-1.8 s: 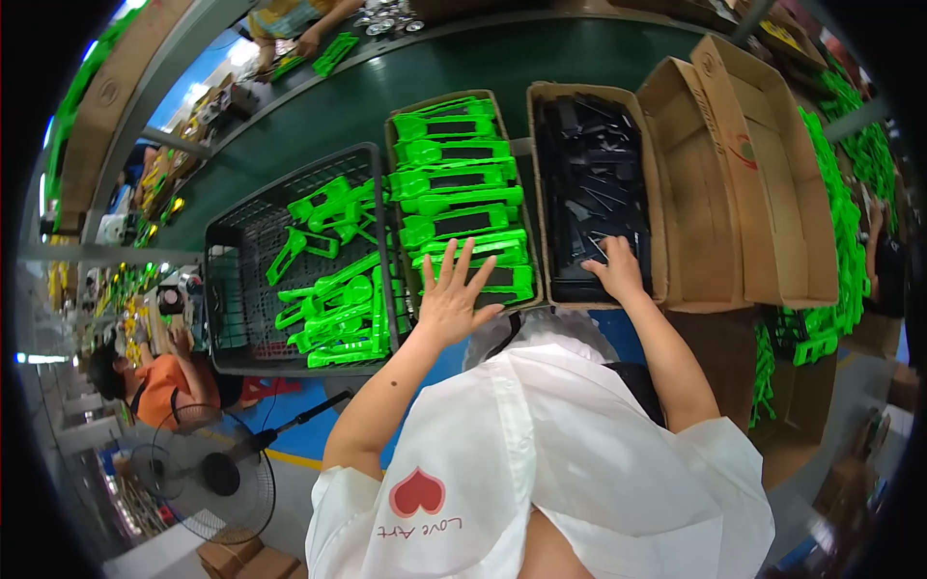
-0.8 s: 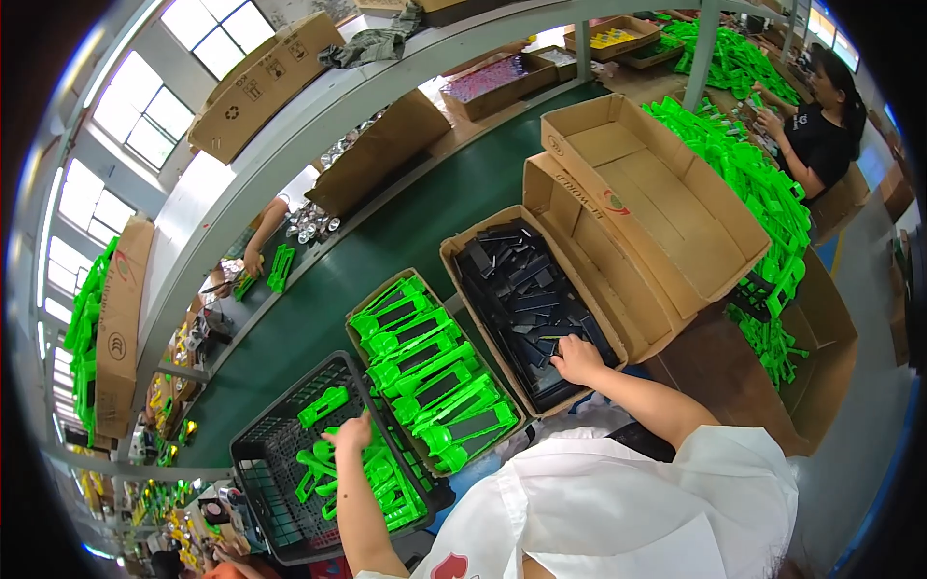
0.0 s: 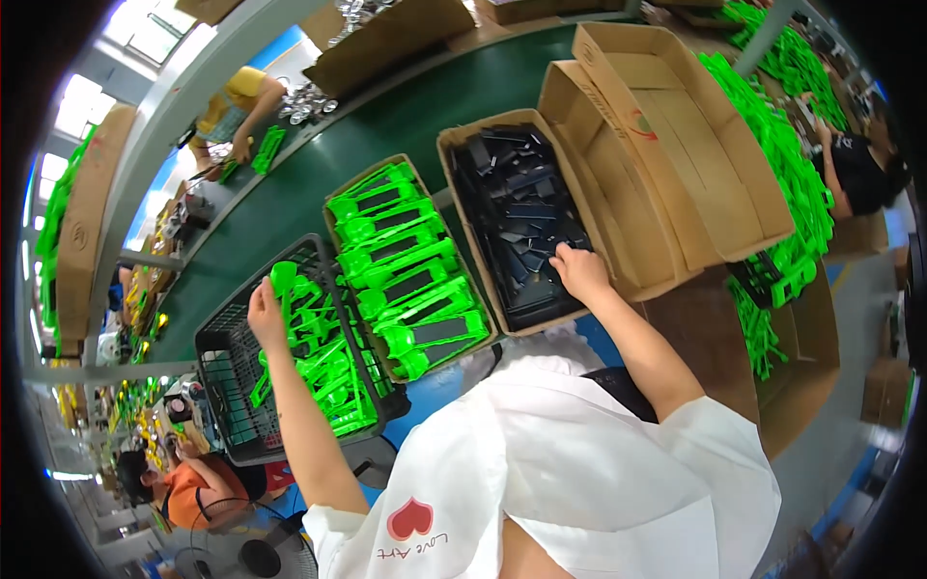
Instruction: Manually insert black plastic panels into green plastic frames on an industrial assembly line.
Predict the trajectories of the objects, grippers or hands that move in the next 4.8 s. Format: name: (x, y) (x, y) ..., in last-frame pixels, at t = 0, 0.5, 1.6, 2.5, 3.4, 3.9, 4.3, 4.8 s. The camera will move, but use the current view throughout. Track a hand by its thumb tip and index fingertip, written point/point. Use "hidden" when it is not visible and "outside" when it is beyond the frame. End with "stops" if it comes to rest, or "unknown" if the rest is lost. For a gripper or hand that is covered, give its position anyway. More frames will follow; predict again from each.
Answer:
green plastic frame: (287, 292) (275, 304) (454, 279) (450, 273) (460, 259) (475, 272) (394, 280) (410, 251)
black plastic panel: hidden (544, 255) (485, 294) (478, 283) (481, 297) (474, 288) (478, 299) (471, 296)
left hand: (264, 282)/(269, 282) (251, 291)/(242, 279) (439, 318)/(456, 310) (446, 316)/(459, 305) (435, 312)/(428, 282) (454, 335)/(453, 297) (403, 309)/(397, 305) (435, 295)/(416, 286)
right hand: (552, 260)/(562, 258) (547, 267)/(556, 266) (494, 283)/(493, 289) (495, 273)/(494, 264) (484, 305)/(481, 311) (486, 296)/(485, 307) (501, 298)/(510, 315) (491, 309)/(502, 307)

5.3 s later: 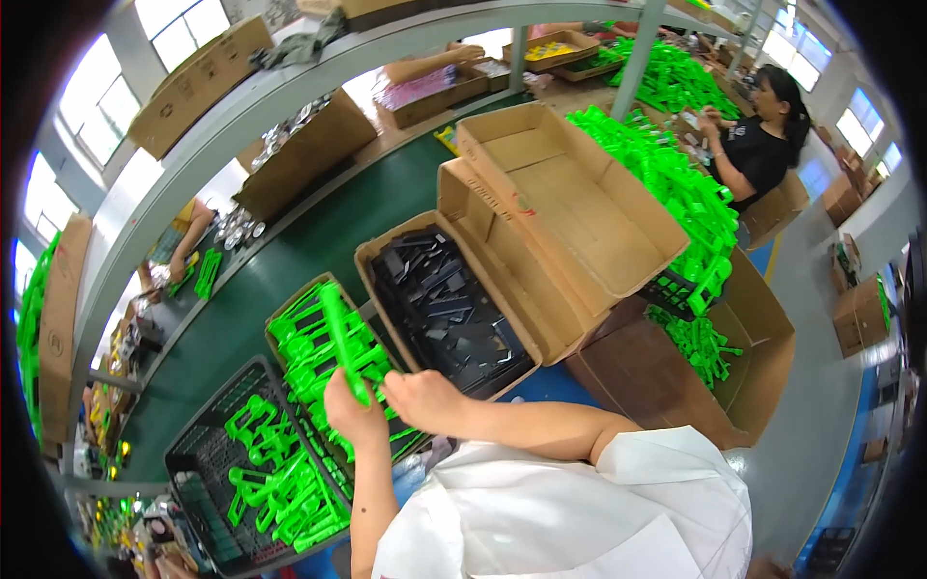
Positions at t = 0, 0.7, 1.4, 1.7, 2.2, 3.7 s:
green plastic frame: (345, 342) (395, 397) (397, 401) (404, 405) (410, 407) hidden
left hand: (360, 381)/(342, 368) (376, 412)/(378, 402) (379, 417)/(381, 411) (388, 421)/(389, 410) (391, 421)/(392, 409) (294, 441)/(262, 443)
right hand: (385, 393)/(398, 392) (424, 387)/(441, 393) (423, 388)/(445, 390) (422, 387)/(440, 382) (430, 390)/(452, 382) (485, 358)/(491, 348)

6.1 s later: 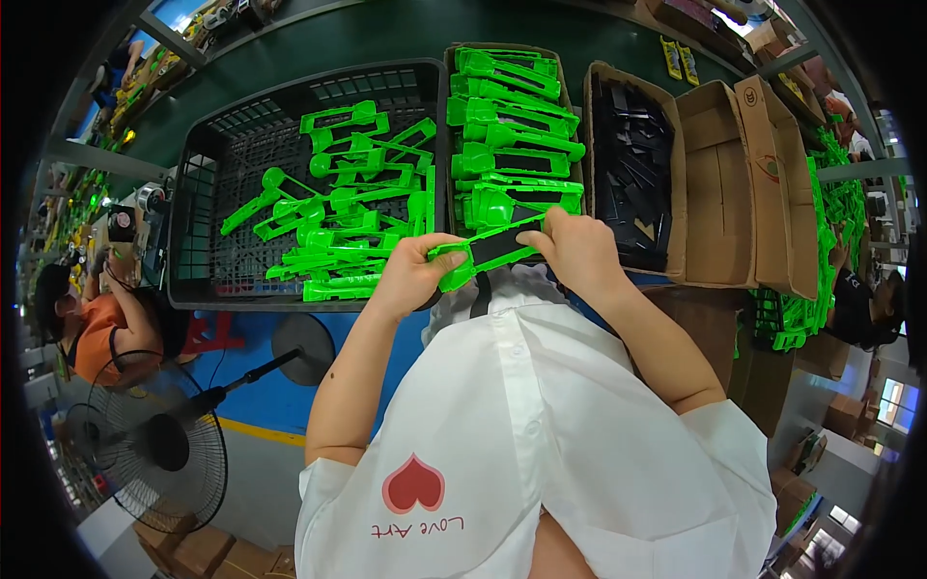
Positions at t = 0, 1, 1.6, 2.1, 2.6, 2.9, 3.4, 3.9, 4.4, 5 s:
green plastic frame: (490, 250) (547, 151) (544, 158) stops
black plastic panel: (503, 243) (562, 157) stops
green plastic frame: hidden hidden hidden hidden (319, 179) (475, 186) (512, 235) (511, 226) (518, 225) (534, 130)
black plastic panel: hidden hidden (658, 224) (652, 226) (648, 232) (575, 212) (532, 232) (518, 223) (521, 224) (540, 133)
left hand: (463, 253)/(467, 246) (517, 178)/(526, 137) (373, 200)/(370, 194) (333, 206)/(318, 184) (319, 177)/(311, 171) (430, 208)/(436, 196) (479, 234)/(484, 230) (472, 235)/(479, 226) (490, 240)/(474, 224) (522, 151)/(514, 110)
right hand: (524, 235)/(552, 231) (625, 212)/(639, 204) (647, 226)/(650, 234) (644, 226)/(656, 226) (641, 225)/(648, 224) (592, 222)/(594, 232) (552, 233)/(562, 248) (539, 218)/(567, 201) (527, 224)/(543, 215) (607, 215)/(616, 207)

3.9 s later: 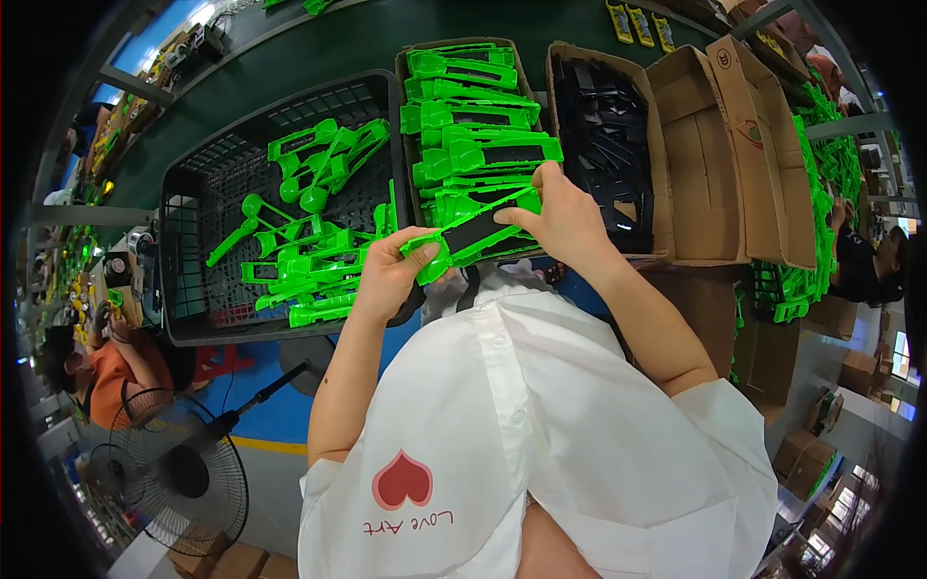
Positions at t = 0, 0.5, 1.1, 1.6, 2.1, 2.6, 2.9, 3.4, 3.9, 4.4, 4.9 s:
green plastic frame: (472, 233) (482, 230) (492, 125) stops
black plastic panel: (479, 229) (484, 229) (500, 128) stops
green plastic frame: hidden hidden hidden hidden hidden hidden (340, 229) (381, 175) (476, 175) (502, 169) (424, 173)
black plastic panel: hidden hidden hidden hidden hidden hidden (624, 200) (526, 193) (503, 218) (502, 211) (496, 205)
left hand: (437, 246)/(444, 235) (459, 246)/(442, 232) (486, 148)/(473, 106) (468, 157)/(459, 130) (334, 182)/(324, 179) (365, 222)/(365, 203) (309, 216)/(309, 193) (364, 217)/(377, 202) (458, 217)/(458, 200) (463, 223)/(468, 188) (410, 219)/(411, 202)
right hand: (506, 217)/(535, 195) (493, 226)/(512, 213) (583, 202)/(593, 191) (526, 203)/(541, 173) (635, 213)/(641, 212) (625, 219)/(624, 222) (611, 206)/(613, 213) (539, 201)/(538, 185) (506, 230)/(507, 234) (499, 223)/(502, 219) (521, 214)/(526, 220)

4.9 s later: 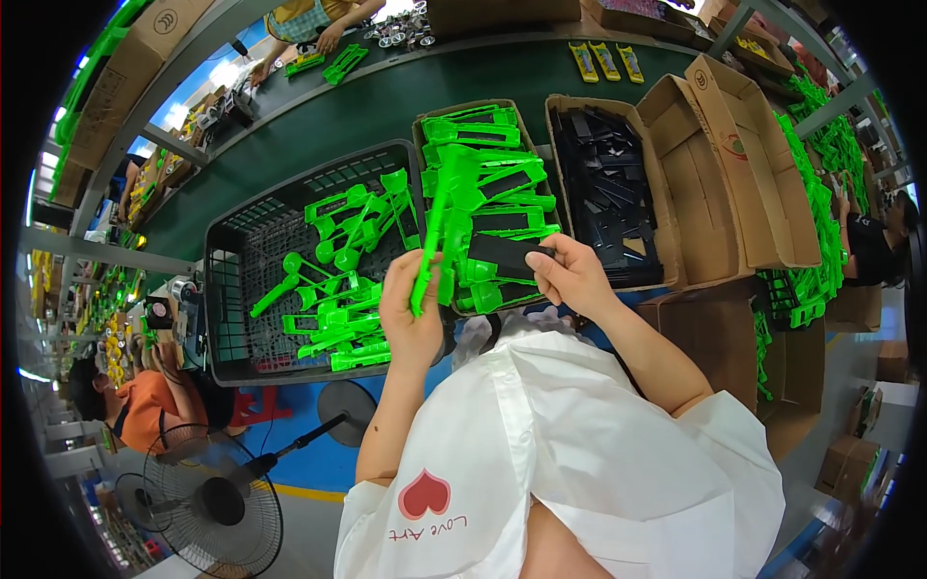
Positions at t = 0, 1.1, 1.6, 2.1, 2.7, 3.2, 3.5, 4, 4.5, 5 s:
green plastic frame: (442, 232) (418, 232) (423, 231) (494, 290) (500, 292) (512, 291) (521, 273) (534, 203) (476, 141) (479, 150)
black plastic panel: (507, 255) (499, 273) (503, 274) (514, 287) (510, 288) (513, 291) (525, 273) (534, 200) (483, 140) (484, 149)
left hand: (433, 271)/(433, 257) (459, 263)/(430, 260) (460, 269)/(432, 261) (462, 292)/(463, 284) (473, 299)/(476, 291) (493, 307)/(477, 295) (505, 287)/(494, 277) (512, 205)/(499, 198) (468, 171)/(464, 149) (491, 261)/(477, 230)
right hand: (528, 260)/(534, 265) (515, 282)/(524, 281) (516, 280)/(523, 281) (537, 279)/(547, 286) (527, 285)/(547, 282) (528, 286)/(549, 269) (521, 295)/(550, 257) (566, 252)/(566, 231) (588, 266)/(599, 257) (560, 255)/(568, 250)

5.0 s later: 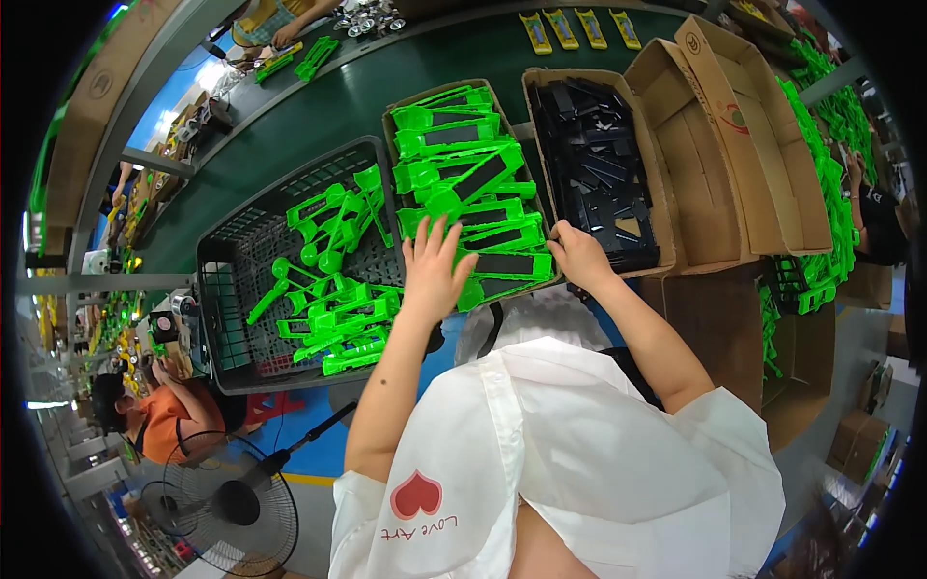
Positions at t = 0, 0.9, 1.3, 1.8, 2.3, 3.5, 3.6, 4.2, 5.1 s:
green frame with black panel: (500, 265) (524, 297) (515, 306) (505, 315) (497, 322) (516, 271) (517, 285) (520, 425) (461, 257)
left hand: (473, 258)/(456, 226) (504, 290)/(509, 277) (499, 281)/(513, 269) (519, 302)/(520, 298) (517, 455)/(508, 452) (510, 535)/(496, 546) (510, 535)/(496, 546) (504, 508)/(492, 514) (530, 328)/(524, 323)
right hand: (549, 244)/(557, 238) (545, 234)/(549, 224) (540, 236)/(547, 224) (552, 244)/(561, 233) (571, 341)/(574, 330) (532, 288)/(532, 282) (535, 299)/(536, 294) (531, 428)/(524, 419) (471, 307)/(467, 291)

